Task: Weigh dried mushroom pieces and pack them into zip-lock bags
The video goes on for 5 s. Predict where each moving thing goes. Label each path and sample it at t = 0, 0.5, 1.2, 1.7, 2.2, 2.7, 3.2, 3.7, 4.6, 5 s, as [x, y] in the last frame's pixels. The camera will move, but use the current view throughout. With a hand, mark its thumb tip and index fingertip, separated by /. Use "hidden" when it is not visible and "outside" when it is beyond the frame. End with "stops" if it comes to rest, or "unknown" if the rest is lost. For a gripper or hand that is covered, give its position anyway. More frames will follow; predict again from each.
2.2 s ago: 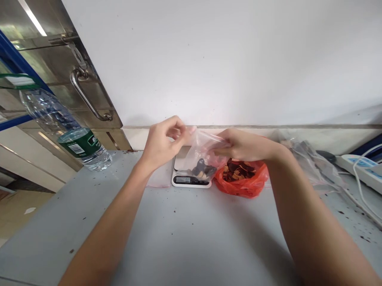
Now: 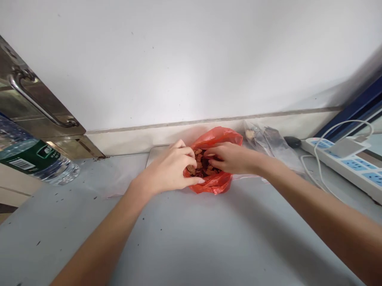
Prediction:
handful of dried mushroom pieces: hidden hidden [200, 160] [203, 158] [209, 153] [155, 156] [159, 161] stops
red plastic bag of dried mushrooms: [214, 161] [210, 163] [211, 162] [205, 163] [201, 165] stops
left hand: [202, 177]/[194, 177] [191, 179]/[181, 179] [189, 176]/[181, 175] [186, 170]/[179, 173] [162, 163]/[163, 159] [143, 169]/[145, 161] [146, 170]/[149, 162] [147, 165]/[148, 162] [148, 165]/[150, 158] [149, 166]/[152, 158]
right hand: [211, 163]/[211, 170] [200, 176]/[196, 164] [206, 163]/[202, 167] unknown

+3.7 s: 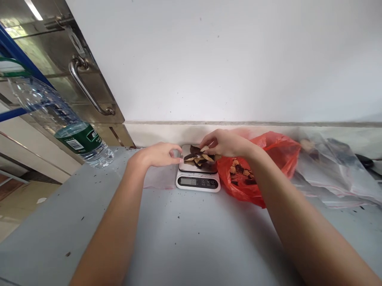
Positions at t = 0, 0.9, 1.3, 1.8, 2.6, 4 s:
left hand: [184, 161]/[181, 158] [186, 160]/[183, 154] [187, 161]/[185, 154] [186, 161]/[186, 154] [177, 163]/[172, 161] [180, 162]/[175, 156]
right hand: [206, 152]/[197, 152] [203, 152]/[196, 147] [202, 149]/[200, 149] [205, 148]/[203, 147] [221, 146]/[221, 145] [205, 147]/[202, 144]

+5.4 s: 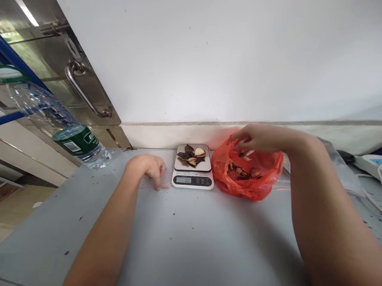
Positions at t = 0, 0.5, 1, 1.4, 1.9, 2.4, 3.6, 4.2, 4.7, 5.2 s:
clear zip-lock bag with red seal: [156, 175] [154, 177] [153, 173] [153, 156] [158, 153] [158, 154] [158, 160] [157, 160] [159, 160] [162, 162]
left hand: [158, 191]/[158, 178] [154, 190]/[156, 186] [155, 178]/[156, 178] [155, 157]/[160, 148] [170, 144]/[167, 133] [172, 165]/[167, 136] [170, 170]/[168, 148] [169, 170]/[168, 149] [171, 170]/[169, 150] [176, 172]/[173, 153]
right hand: [242, 149]/[234, 155] [231, 131]/[225, 126] [210, 139]/[205, 137] [187, 147]/[181, 145] [177, 152]/[174, 150] [178, 150]/[186, 137] [179, 166]/[186, 141] [180, 162]/[186, 151] [185, 160]/[186, 162] [196, 159]/[191, 162]

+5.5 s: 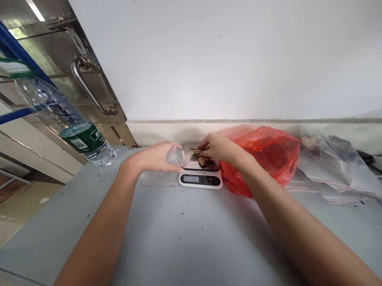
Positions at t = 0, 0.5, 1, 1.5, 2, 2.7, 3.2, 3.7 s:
clear zip-lock bag with red seal: [169, 160] [178, 157] [177, 152] [170, 154] [173, 159] [179, 155] [199, 147] [200, 147]
handful of dried mushroom pieces: [202, 155] [199, 147] [195, 140] [159, 167] [160, 172] [173, 167] [204, 165] [199, 163]
left hand: [186, 172]/[182, 154] [200, 164]/[189, 151] [202, 159]/[195, 143] [192, 157]/[184, 143] [192, 166]/[186, 149] [195, 153]/[193, 133] [199, 127]/[199, 131] [195, 127]/[186, 129]
right hand: [205, 154]/[202, 162] [201, 150]/[193, 153] [194, 148]/[184, 139] [201, 157]/[194, 147] [214, 162]/[202, 155] [194, 136]/[190, 133] [196, 121]/[217, 125] [221, 134]/[225, 132]

